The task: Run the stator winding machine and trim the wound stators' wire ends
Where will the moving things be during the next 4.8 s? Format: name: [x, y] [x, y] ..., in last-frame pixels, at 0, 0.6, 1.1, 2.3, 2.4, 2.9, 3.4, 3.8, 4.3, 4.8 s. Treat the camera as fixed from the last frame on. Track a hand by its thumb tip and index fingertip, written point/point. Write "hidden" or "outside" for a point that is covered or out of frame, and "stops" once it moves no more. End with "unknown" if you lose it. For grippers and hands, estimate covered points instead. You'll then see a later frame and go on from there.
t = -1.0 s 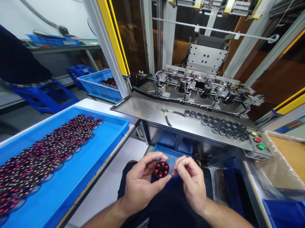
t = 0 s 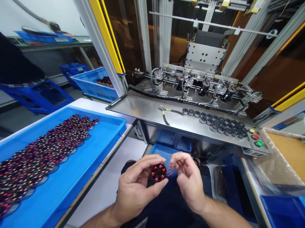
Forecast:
wound stator with red coils: [159, 172] [162, 177] [161, 179] [169, 181] [169, 181] [170, 175] [173, 165] [174, 178] [177, 175] [177, 171]
left hand: [166, 178]/[163, 163] [168, 185]/[168, 168] [164, 188]/[168, 171] [174, 199]/[176, 171] [177, 193]/[174, 169] [177, 193]/[167, 153] [161, 177]/[175, 157] [156, 193]/[171, 164] [178, 188]/[175, 171] [175, 179]/[176, 160]
right hand: [175, 172]/[174, 164] [176, 175]/[176, 182] [175, 181]/[172, 176] [177, 193]/[175, 190] [184, 189]/[180, 186] [185, 174]/[180, 179] [187, 166]/[182, 174] [189, 174]/[184, 178] [188, 165]/[186, 178] [182, 161]/[181, 173]

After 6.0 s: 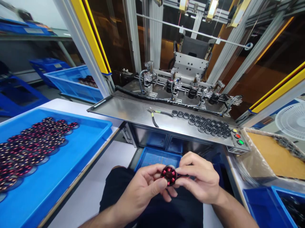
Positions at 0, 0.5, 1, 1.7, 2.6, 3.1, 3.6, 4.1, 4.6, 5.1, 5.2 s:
wound stator with red coils: [169, 175] [166, 184] [160, 181] [164, 185] [162, 156] [162, 165] [165, 182] [170, 171] [169, 177] [166, 163] [166, 166]
left hand: [169, 179]/[176, 176] [160, 162]/[182, 192] [155, 149]/[171, 175] [162, 162]/[178, 195] [161, 167]/[163, 146] [161, 179]/[166, 155] [163, 200]/[173, 173] [161, 187]/[163, 150] [165, 182]/[171, 165] [163, 170]/[168, 155] [162, 170]/[169, 158]
right hand: [178, 181]/[176, 174] [177, 179]/[174, 185] [172, 172]/[170, 181] [176, 174]/[175, 181] [171, 167]/[172, 179] [184, 171]/[162, 176] [178, 188]/[161, 181] [170, 184]/[177, 171] [173, 186]/[183, 174] [166, 186]/[177, 169] [167, 177]/[173, 173]

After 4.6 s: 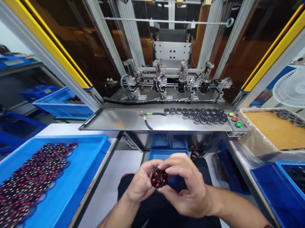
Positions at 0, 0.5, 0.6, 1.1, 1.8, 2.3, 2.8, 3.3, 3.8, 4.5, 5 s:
wound stator with red coils: [159, 178] [159, 164] [159, 167] [154, 178] [102, 183] [108, 176] [132, 164] [139, 170] [144, 170] [141, 176] [143, 179]
green and black wire cutters: [148, 117] [148, 117] [148, 117] [148, 117] [146, 117] [155, 115] [177, 181] [168, 186] [168, 188] [167, 192] [169, 187]
left hand: [157, 184]/[164, 165] [158, 171]/[157, 156] [156, 172]/[158, 159] [157, 186]/[154, 172] [110, 188]/[97, 179] [109, 183]/[106, 168] [134, 170]/[131, 157] [142, 176]/[139, 162] [148, 177]/[144, 162] [138, 181]/[138, 176] [142, 183]/[143, 178]
right hand: [165, 186]/[165, 174] [159, 187]/[167, 168] [159, 179]/[164, 173] [165, 171]/[167, 177] [138, 125]/[144, 114] [146, 110]/[149, 114] [185, 204]/[171, 180] [167, 201]/[155, 175] [169, 199]/[155, 178] [172, 202]/[155, 178] [173, 198]/[156, 176]

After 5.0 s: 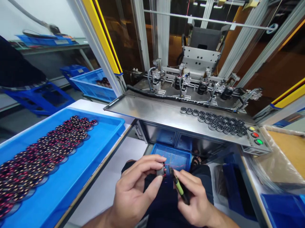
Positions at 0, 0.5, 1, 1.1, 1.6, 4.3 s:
wound stator with red coils: [161, 171] [164, 175] [162, 171] [162, 169] [162, 169] [104, 173]
green and black wire cutters: [178, 186] [179, 191] [188, 177] [191, 181] [186, 199] hidden
left hand: [158, 175]/[163, 170] [159, 180]/[164, 174] [156, 178]/[160, 168] [155, 176]/[153, 160] [155, 173]/[162, 167] [99, 182]/[102, 155]
right hand: [181, 198]/[172, 172] [180, 203]/[172, 172] [186, 191]/[180, 164] [188, 195]/[182, 167] outside/[171, 190] unknown

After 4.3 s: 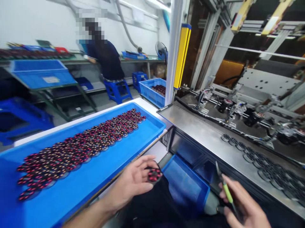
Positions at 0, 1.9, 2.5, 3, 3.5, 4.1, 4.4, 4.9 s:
left hand: [151, 182]/[154, 155] outside unknown

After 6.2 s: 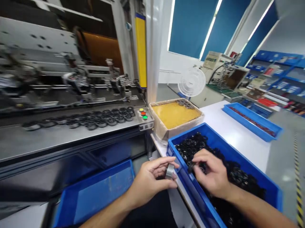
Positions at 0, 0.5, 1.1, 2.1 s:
bare metal stator core: [170, 172] [181, 178] [182, 181] [182, 182]
black plastic stator end cap: [193, 168] [188, 179] [187, 182] [187, 184]
left hand: [178, 188]/[177, 162] [189, 196]/[186, 170] [190, 203]/[187, 173] [192, 204]/[188, 176]
right hand: [197, 161]/[194, 159] [192, 187]/[189, 171] [192, 189]/[189, 179] [190, 197]/[187, 176]

